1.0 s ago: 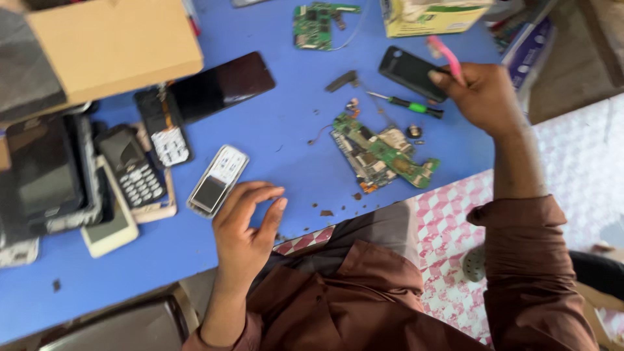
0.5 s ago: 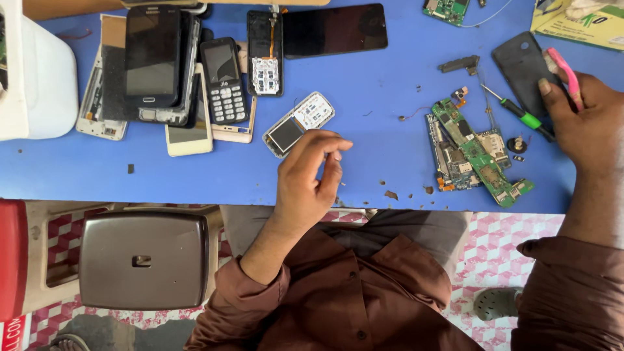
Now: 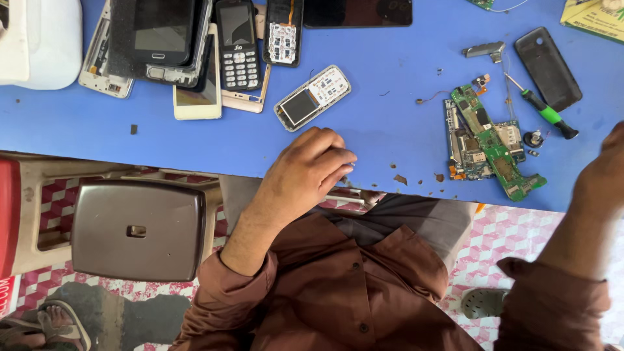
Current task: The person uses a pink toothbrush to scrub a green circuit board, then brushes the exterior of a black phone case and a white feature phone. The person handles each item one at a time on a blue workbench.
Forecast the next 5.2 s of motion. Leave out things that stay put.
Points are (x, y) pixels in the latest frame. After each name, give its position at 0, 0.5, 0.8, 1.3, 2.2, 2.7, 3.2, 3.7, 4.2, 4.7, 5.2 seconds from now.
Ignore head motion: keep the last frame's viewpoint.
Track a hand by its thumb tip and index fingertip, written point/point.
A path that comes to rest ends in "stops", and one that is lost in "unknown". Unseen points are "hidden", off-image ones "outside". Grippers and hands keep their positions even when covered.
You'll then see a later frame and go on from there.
pink toothbrush: (573, 152) (553, 269) (444, 227) (503, 244) (585, 145) outside (607, 271) (576, 267) (446, 238) (451, 201) (356, 146)
white feature phone: (312, 98) (312, 98) (312, 98) (312, 98) (312, 98) (312, 98) (312, 98) (312, 98) (312, 100) (330, 118) (331, 121)
left hand: (352, 174)/(351, 161) (352, 165)/(345, 161) (399, 191)/(404, 183) (437, 189)/(449, 193) (387, 150)/(391, 133) (230, 236)/(250, 234) (216, 197)/(242, 191) (258, 210)/(242, 194) (310, 135)/(281, 84) (322, 147)/(300, 89) (292, 100)/(335, 65)
right hand: (615, 122)/(601, 123) (523, 220)/(509, 210) (406, 208)/(419, 191) (456, 195)/(466, 194) (554, 158)/(563, 152) (621, 246)/(584, 247) (433, 226)/(423, 224) (553, 237)/(539, 236) (410, 233)/(413, 200) (417, 196)/(421, 154) (394, 181)/(367, 149)

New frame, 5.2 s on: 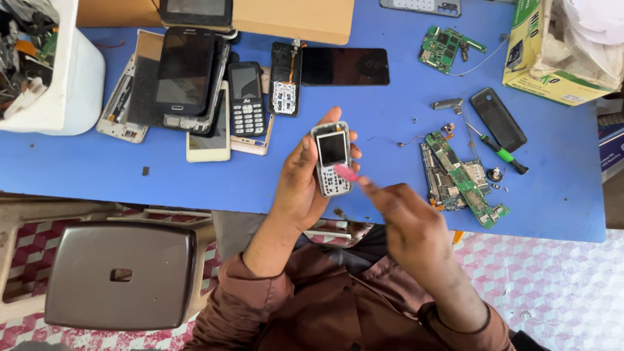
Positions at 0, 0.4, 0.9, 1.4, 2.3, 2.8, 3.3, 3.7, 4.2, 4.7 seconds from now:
pink toothbrush: (357, 179) (345, 164) (343, 158) (348, 162) (346, 164) (342, 167) (341, 167) (350, 157) (340, 167) (338, 163)
left hand: (305, 141)/(337, 114) (307, 138)/(340, 120) (311, 138)/(344, 124) (314, 139)/(344, 124) (315, 140)/(346, 123) (314, 142)/(345, 124) (313, 142)/(343, 123) (312, 144)/(341, 124) stops
right hand: (390, 209)/(368, 182) (376, 180)/(352, 161) (374, 183)/(351, 157) (379, 182)/(354, 162) (379, 188)/(353, 167) (370, 189)/(350, 167) (371, 193)/(347, 167) (377, 191)/(356, 158) (372, 193)/(349, 169) (368, 191)/(345, 161)

